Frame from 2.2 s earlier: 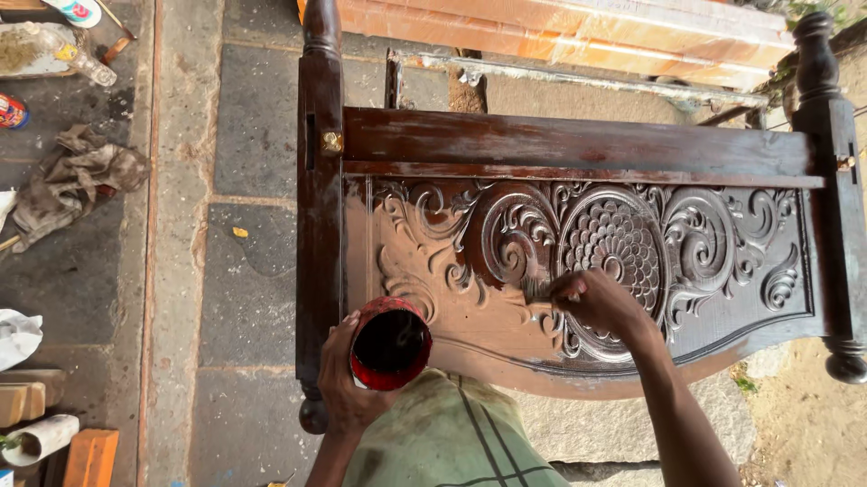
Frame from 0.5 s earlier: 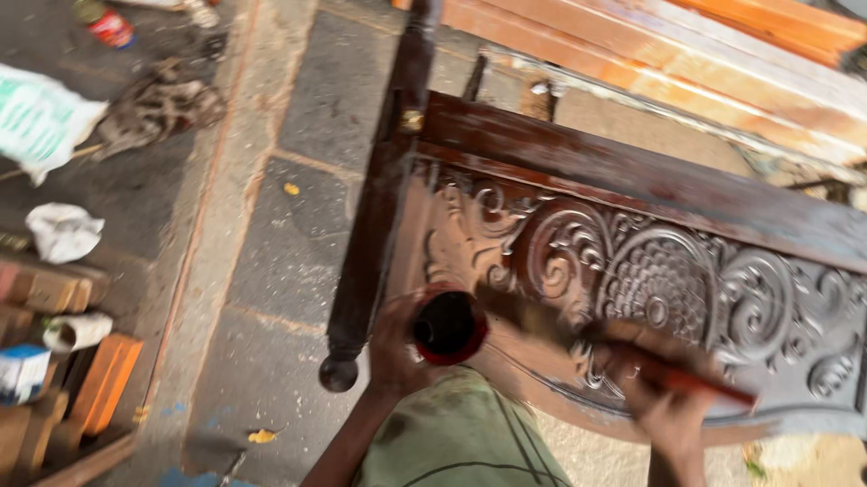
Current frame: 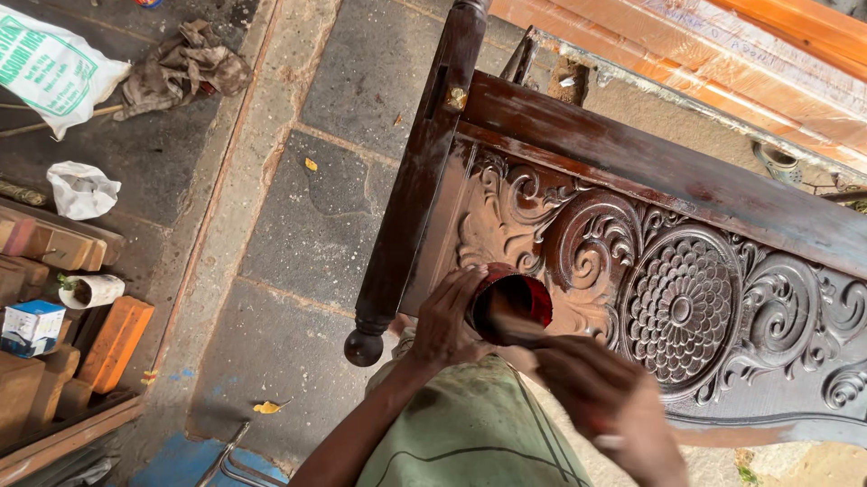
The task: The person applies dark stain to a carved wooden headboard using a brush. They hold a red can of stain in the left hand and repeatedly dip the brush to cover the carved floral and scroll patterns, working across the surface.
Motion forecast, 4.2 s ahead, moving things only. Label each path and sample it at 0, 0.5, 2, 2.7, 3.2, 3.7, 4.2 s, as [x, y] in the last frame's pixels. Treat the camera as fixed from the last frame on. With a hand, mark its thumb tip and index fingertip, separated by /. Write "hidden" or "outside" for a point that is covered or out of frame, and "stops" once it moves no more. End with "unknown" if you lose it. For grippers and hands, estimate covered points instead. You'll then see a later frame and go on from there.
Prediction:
red stain can: [511, 306] [512, 306] [419, 298] [372, 367] outside outside outside
paintbrush with red handle: [549, 354] [527, 353] [543, 320] [555, 300] [645, 365] [465, 310] [458, 313]
left hand: [499, 338]/[481, 269] [503, 339]/[488, 270] [442, 325]/[391, 273] [408, 376]/[334, 361] [442, 485]/outside outside outside
right hand: [547, 374]/[542, 354] [520, 371]/[523, 356] [544, 326]/[539, 320] [558, 306]/[552, 297] [650, 375]/[640, 362] [465, 315]/[460, 300] [463, 307]/[457, 295]

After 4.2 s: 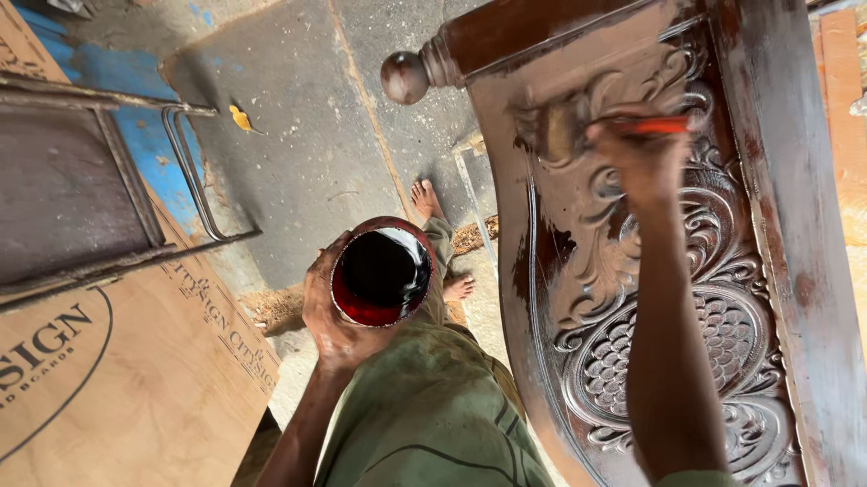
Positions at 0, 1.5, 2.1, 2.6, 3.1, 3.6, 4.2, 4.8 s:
red stain can: [382, 272] [396, 257] [402, 240] [414, 245] [421, 246] [433, 243] [476, 223] [560, 151]
paintbrush with red handle: [600, 130] [599, 122] [620, 323] [600, 338] [591, 399] [564, 316] [692, 278] [609, 237]
left hand: [410, 299]/[339, 249] [429, 284]/[359, 227] [431, 267]/[368, 211] [436, 271]/[383, 214] [446, 274]/[395, 212] [453, 273]/[411, 206] [481, 256]/[457, 169] [533, 187]/[556, 88]
right hand: [614, 127]/[627, 110] [590, 119]/[586, 115] [626, 328]/[624, 319] [586, 333]/[581, 336] [580, 397]/[572, 386] [571, 320]/[560, 310] [676, 277]/[721, 256] [596, 250]/[624, 238]

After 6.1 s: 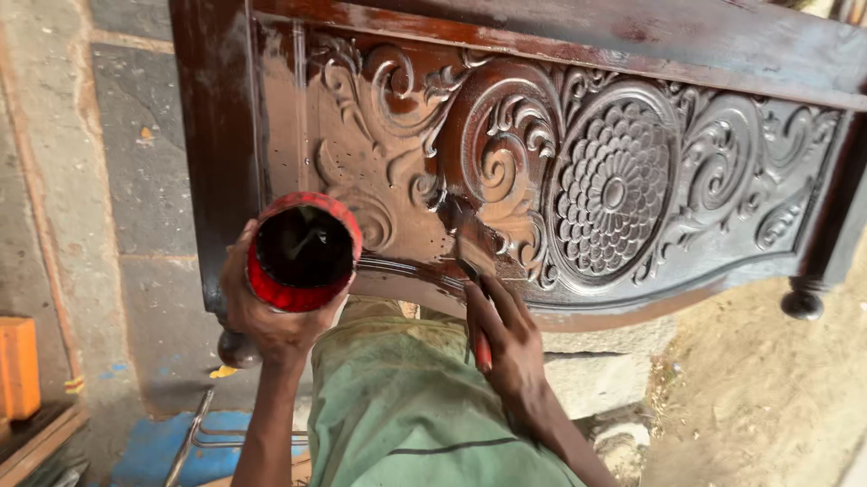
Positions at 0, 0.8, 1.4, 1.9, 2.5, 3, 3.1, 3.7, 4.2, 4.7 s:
red stain can: [303, 252] [322, 240] [343, 238] [346, 239] [338, 237] [341, 241] [340, 241] [340, 242] [337, 239] [332, 241]
paintbrush with red handle: [475, 281] [575, 280] [532, 292] [561, 237] [585, 226] [584, 171] [595, 181] [531, 170] [552, 185] [535, 194]
left hand: [346, 268]/[253, 228] [367, 265]/[278, 219] [384, 265]/[305, 215] [382, 266]/[306, 215] [380, 265]/[298, 212] [383, 267]/[301, 213] [382, 267]/[302, 214] [382, 266]/[298, 218] [377, 264]/[293, 216] [372, 264]/[283, 218]
right hand: [476, 309]/[472, 282] [566, 292]/[566, 278] [526, 319]/[517, 292] [578, 255]/[571, 237] [577, 227]/[581, 220] [579, 177]/[585, 163] [584, 191]/[590, 179] [518, 174]/[530, 159] [563, 161]/[567, 179] [543, 174]/[545, 177]

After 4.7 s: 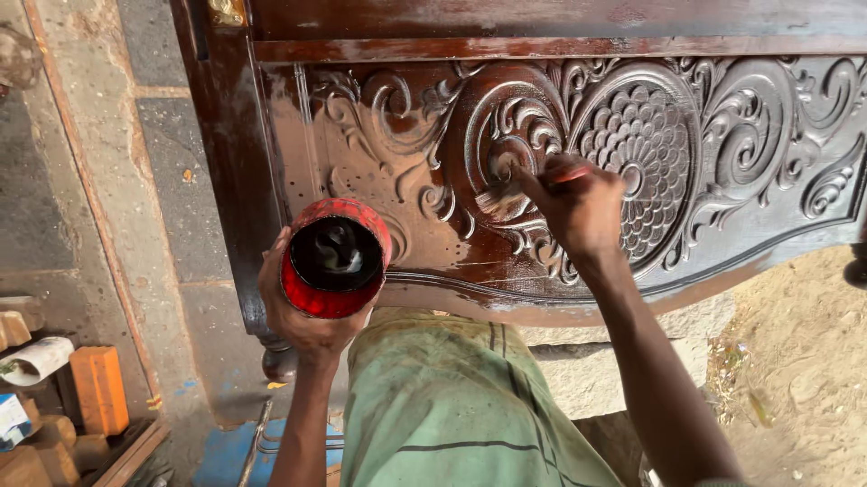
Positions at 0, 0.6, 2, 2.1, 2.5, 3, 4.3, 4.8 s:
paintbrush with red handle: [532, 187] [537, 213] [534, 168] [544, 156] [565, 171] [539, 198] [549, 193] [590, 170]
left hand: [376, 275]/[286, 243] [374, 273]/[282, 242] [371, 277]/[278, 242] [369, 277]/[278, 242] [372, 280]/[281, 243] [370, 281]/[281, 247] [370, 285]/[276, 253] [369, 291]/[276, 255]
right hand: [537, 165]/[541, 168] [532, 228]/[529, 211] [535, 167]/[511, 164] [546, 161]/[538, 146] [554, 170]/[555, 157] [548, 200]/[548, 188] [555, 187]/[553, 176] [581, 164]/[586, 153]

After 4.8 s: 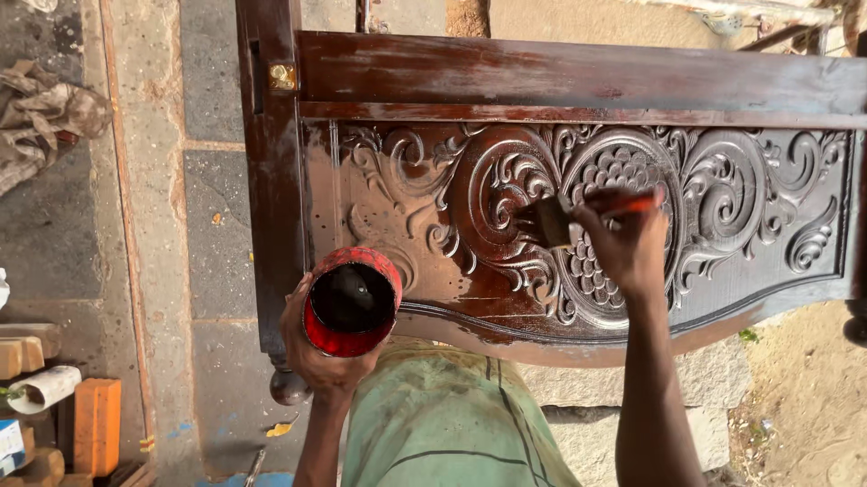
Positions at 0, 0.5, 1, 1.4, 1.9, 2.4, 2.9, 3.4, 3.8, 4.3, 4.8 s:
red stain can: [352, 302] [351, 304] [350, 301] [357, 303] [371, 298] [376, 294] [373, 313] [385, 363] [439, 413] [477, 459] [481, 485]
paintbrush with red handle: [583, 214] [538, 190] [565, 195] [536, 229] [545, 293] [579, 256] [588, 221] [589, 202] [574, 210] [591, 250] [521, 294]
left hand: [388, 319]/[311, 284] [390, 318]/[309, 288] [390, 319]/[311, 285] [395, 320]/[317, 285] [411, 308]/[334, 276] [412, 309]/[339, 283] [409, 325]/[332, 300] [426, 363]/[339, 369] [482, 403]/[402, 432] [513, 437]/[446, 484] [512, 458]/outside
right hand: [574, 209]/[579, 200] [546, 185]/[549, 174] [555, 190]/[552, 184] [542, 218]/[541, 213] [547, 281]/[544, 279] [562, 248]/[572, 243] [595, 214]/[589, 212] [589, 207]/[583, 194] [582, 197]/[580, 190] [574, 257]/[574, 247] [517, 294]/[518, 294]

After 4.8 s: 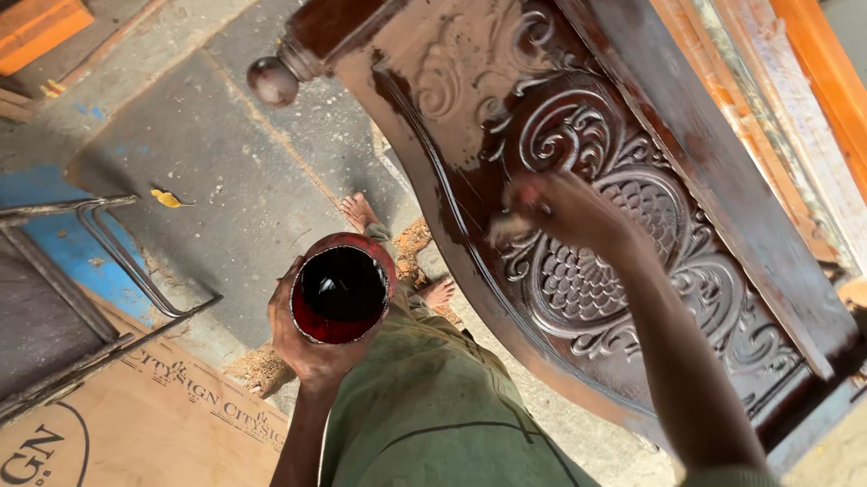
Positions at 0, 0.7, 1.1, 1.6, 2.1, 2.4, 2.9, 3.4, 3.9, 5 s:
red stain can: [343, 288] [342, 286] [360, 281] [369, 290] [375, 289] [375, 293] [358, 302] [347, 300] [391, 292] [469, 181]
paintbrush with red handle: [522, 210] [570, 206] [556, 255] [591, 240] [546, 272] [553, 274] [528, 202] [539, 267] [556, 314] [485, 323]
left hand: [381, 304]/[298, 269] [377, 301]/[297, 267] [396, 297]/[315, 261] [402, 310]/[328, 269] [406, 308]/[334, 266] [407, 308]/[332, 269] [395, 319]/[313, 290] [385, 313]/[309, 285] [421, 308]/[361, 268] [468, 215]/[470, 128]
right hand: [520, 205]/[519, 208] [578, 199]/[580, 193] [569, 243]/[574, 240] [584, 231]/[597, 235] [552, 269]/[562, 271] [555, 262]/[563, 267] [532, 201]/[528, 196] [538, 273]/[521, 270] [558, 305]/[569, 291] [470, 341]/[484, 325]

